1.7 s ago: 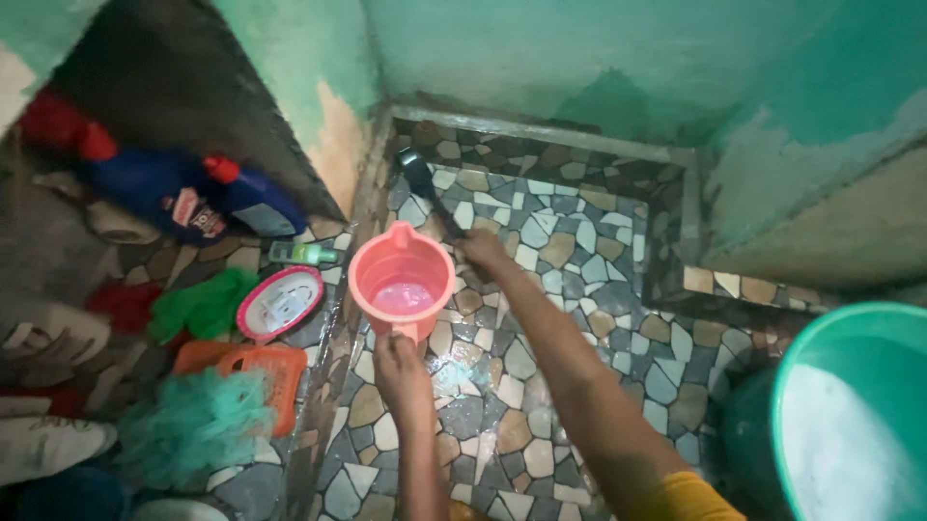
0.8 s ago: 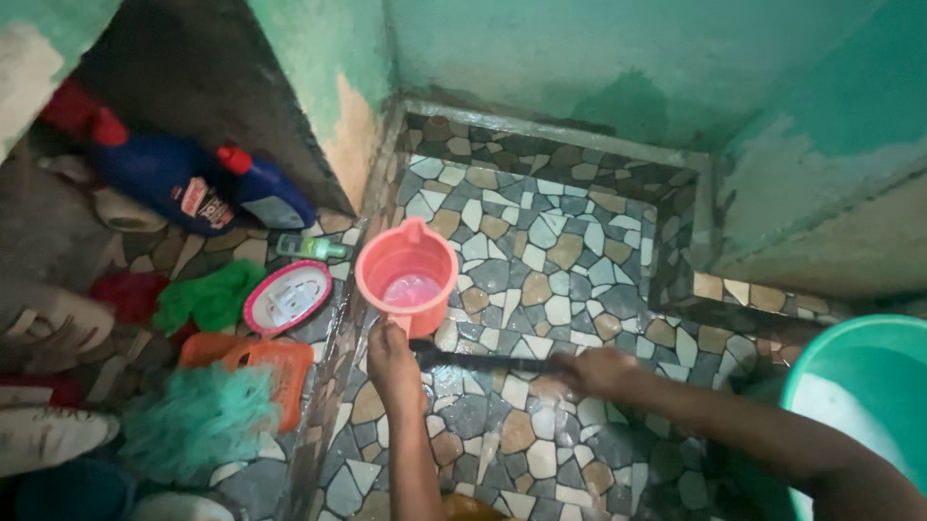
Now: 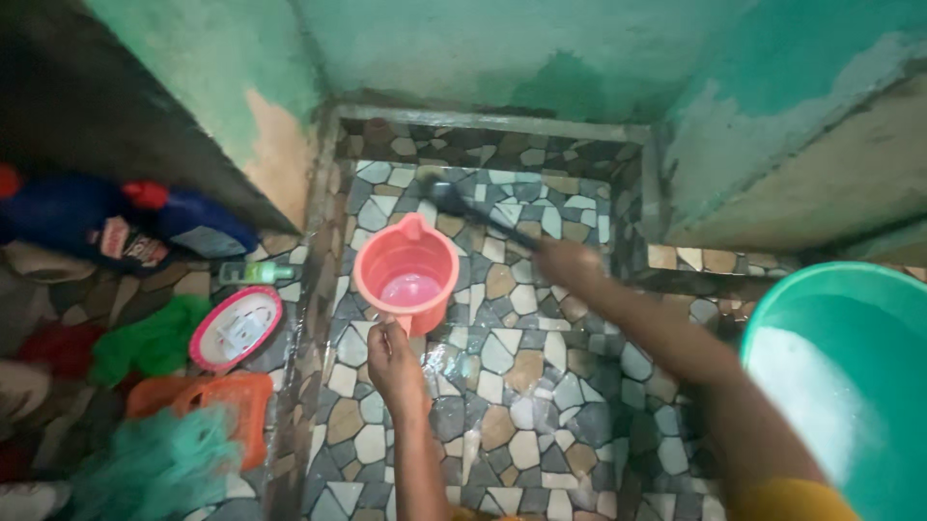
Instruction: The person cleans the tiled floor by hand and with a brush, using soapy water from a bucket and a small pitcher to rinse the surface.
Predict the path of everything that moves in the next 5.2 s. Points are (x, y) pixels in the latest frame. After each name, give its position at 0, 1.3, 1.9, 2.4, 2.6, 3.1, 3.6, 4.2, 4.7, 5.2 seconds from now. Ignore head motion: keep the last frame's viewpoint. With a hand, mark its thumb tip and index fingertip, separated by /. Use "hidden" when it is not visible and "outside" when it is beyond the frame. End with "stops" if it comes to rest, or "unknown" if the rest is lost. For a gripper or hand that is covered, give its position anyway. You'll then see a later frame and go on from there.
pink plastic pitcher: (407, 276) (497, 274) (442, 270) (425, 271) (402, 277) (380, 309) (369, 354) (318, 385) (284, 290) (259, 381)
black long-handled scrub brush: (495, 227) (604, 338) (552, 262) (575, 281) (448, 314) (472, 341) (476, 320) (389, 280) (402, 337) (396, 386)
left hand: (392, 322)/(404, 328) (480, 306)/(486, 312) (422, 313)/(430, 312) (403, 314)/(413, 314) (387, 316)/(393, 318) (383, 325)/(358, 335) (352, 358)/(330, 365) (331, 389)/(305, 392) (350, 257)/(341, 263) (294, 378)/(278, 381)
right hand: (543, 265)/(550, 261) (606, 355)/(598, 367) (528, 287)/(523, 293) (557, 313)/(554, 324) (465, 331)/(471, 343) (496, 377)/(491, 401) (491, 354)/(487, 371) (406, 305)/(407, 333) (417, 340)/(408, 365) (423, 390)/(415, 422)

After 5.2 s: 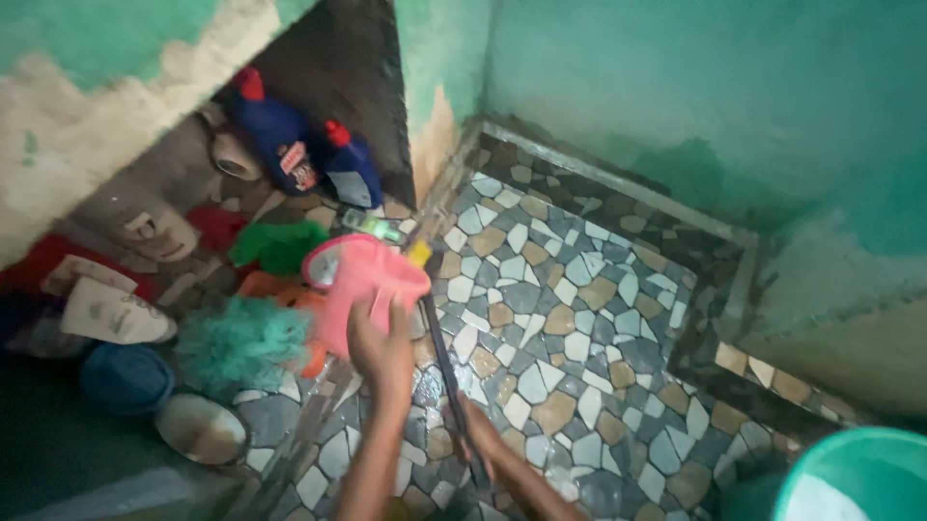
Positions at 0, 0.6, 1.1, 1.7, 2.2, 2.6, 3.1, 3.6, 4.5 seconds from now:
pink plastic pitcher: (371, 292) (364, 357) (406, 328) (396, 333) (395, 334) (385, 330) (391, 326) (432, 333) (456, 325)
black long-handled scrub brush: (445, 362) (463, 293) (479, 244) (475, 250) (470, 250) (447, 306) (446, 295) (625, 284) (565, 238)
left hand: (397, 300)/(381, 300) (390, 358)/(382, 352) (400, 337)/(403, 329) (389, 333)/(388, 325) (391, 332)/(389, 324) (387, 332)/(385, 324) (393, 327)/(391, 319) (423, 330)/(425, 324) (460, 327)/(460, 316)
right hand: (466, 375)/(447, 401) (486, 314)/(477, 350) (492, 271)/(479, 299) (479, 274)/(470, 302) (462, 272)/(461, 275) (455, 339)/(456, 344) (448, 333)/(447, 343) (641, 336)/(651, 317) (589, 278)/(589, 266)

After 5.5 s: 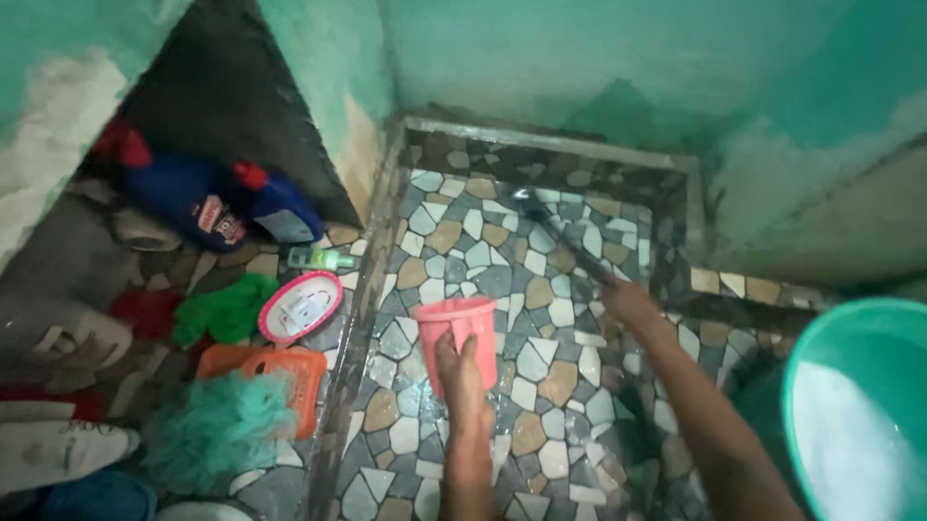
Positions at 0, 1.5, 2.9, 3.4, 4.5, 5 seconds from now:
pink plastic pitcher: (458, 342) (449, 337) (530, 332) (534, 334) (534, 327) (545, 331)
black long-handled scrub brush: (571, 246) (606, 332) (639, 288) (644, 275) (640, 367) (643, 383)
left hand: (470, 336)/(455, 324) (439, 334)/(437, 317) (534, 328)/(530, 319) (533, 328)/(536, 319) (535, 323)/(536, 315) (549, 325)/(551, 314)
right hand: (602, 289)/(602, 270) (588, 398)/(593, 380) (616, 324)/(619, 330) (618, 321)/(623, 323) (638, 393)/(629, 402) (643, 413)/(636, 418)

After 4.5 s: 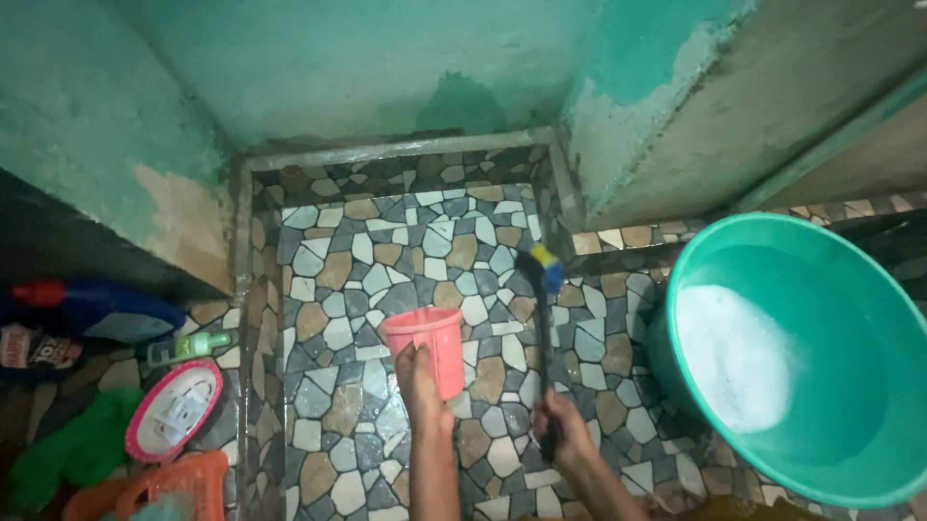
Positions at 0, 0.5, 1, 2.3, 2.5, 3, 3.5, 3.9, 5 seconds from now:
pink plastic pitcher: (426, 350) (438, 351) (427, 380) outside outside outside outside outside outside
black long-handled scrub brush: (545, 347) (552, 361) (505, 292) outside (330, 431) (323, 402) (318, 416) (322, 427) (346, 479)
left hand: (424, 347)/(426, 337) (438, 345)/(439, 331) (414, 392)/(405, 382) outside outside outside outside outside outside
right hand: (549, 373)/(544, 384) (560, 390)/(554, 397) (510, 328)/(512, 333) (380, 511)/outside (349, 441)/(364, 482) (349, 431)/(368, 473) (340, 468)/(357, 499) (348, 433)/(355, 478) (361, 498)/outside

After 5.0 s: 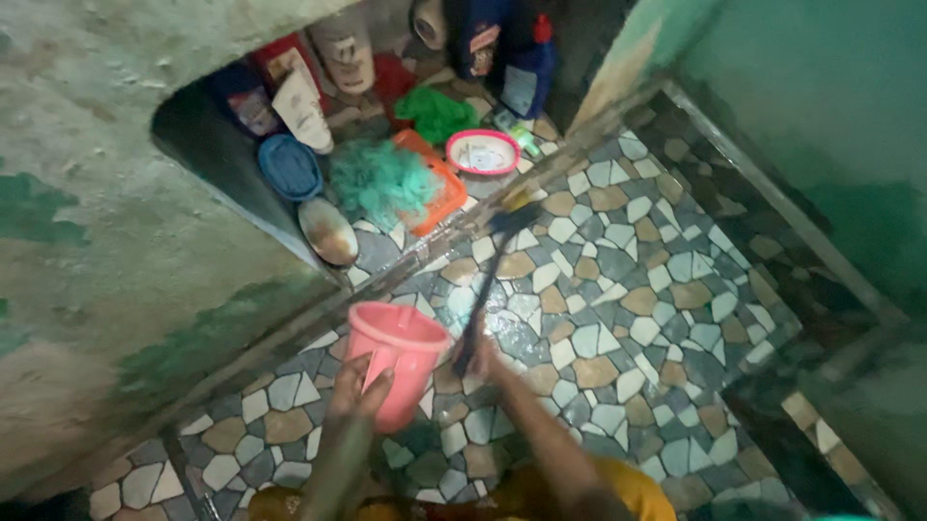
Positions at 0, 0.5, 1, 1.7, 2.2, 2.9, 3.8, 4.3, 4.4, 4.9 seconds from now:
pink plastic pitcher: (394, 362) (498, 328) outside outside outside (619, 326) (398, 287) (382, 289) (384, 286) (383, 277)
black long-handled scrub brush: (485, 289) (589, 261) (623, 336) (702, 387) (685, 374) (576, 372) (428, 364) (405, 373) (445, 325) (483, 285)
left hand: (387, 374)/(384, 356) (491, 331)/(480, 319) outside outside outside (584, 333)/(586, 325) (364, 292)/(366, 297) (345, 294)/(351, 295) (347, 292)/(354, 292) (340, 287)/(352, 284)
right hand: (477, 308)/(454, 342) (581, 279)/(570, 297) (589, 369)/(589, 381) (657, 435)/(656, 435) (648, 421)/(650, 428) (546, 394)/(540, 396) (422, 410)/(415, 403) (410, 409)/(420, 392) (436, 375)/(431, 373) (458, 345)/(481, 318)

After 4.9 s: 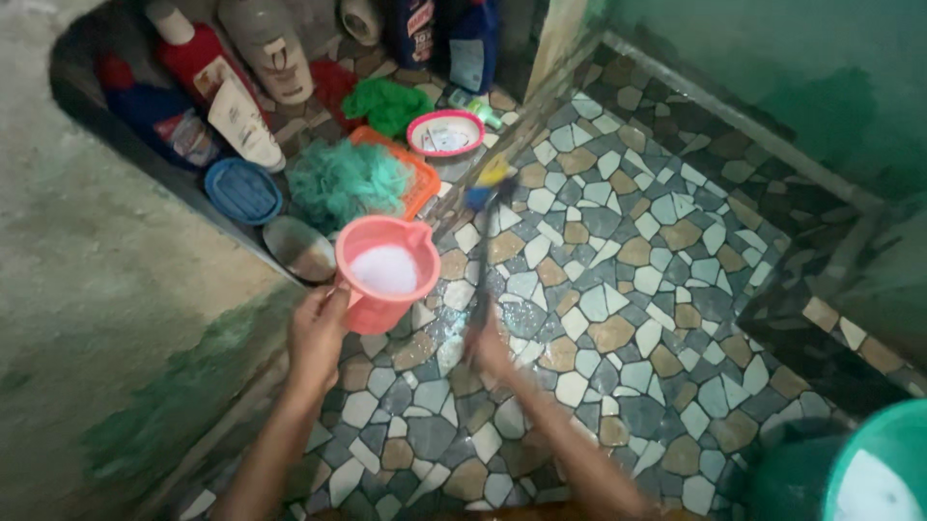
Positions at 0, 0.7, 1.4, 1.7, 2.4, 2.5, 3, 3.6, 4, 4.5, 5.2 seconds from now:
pink plastic pitcher: (385, 271) (376, 276) (377, 275) (383, 266) (394, 291) (394, 294) (342, 341) (288, 414) (257, 458) (209, 485) (214, 475)
black long-handled scrub brush: (484, 268) (458, 300) (530, 265) (496, 281) (503, 238) (540, 193) (518, 313) (393, 359) (422, 339) (368, 389) (382, 373)
left hand: (342, 290)/(353, 286) (321, 294)/(334, 299) (333, 295)/(343, 290) (338, 283)/(349, 281) (354, 301)/(360, 306) (341, 301)/(355, 311) (291, 359)/(303, 384) (225, 437)/(242, 446) (206, 448)/(225, 457) (160, 483)/(181, 497) (144, 483)/(170, 497)
right hand: (474, 335)/(489, 303) (445, 368)/(469, 316) (545, 318)/(550, 288) (500, 324)/(515, 298) (492, 262)/(503, 250) (531, 215)/(529, 241) (601, 325)/(603, 313) (445, 335)/(458, 323) (474, 321)/(485, 309) (433, 374)/(448, 354) (448, 358)/(466, 335)

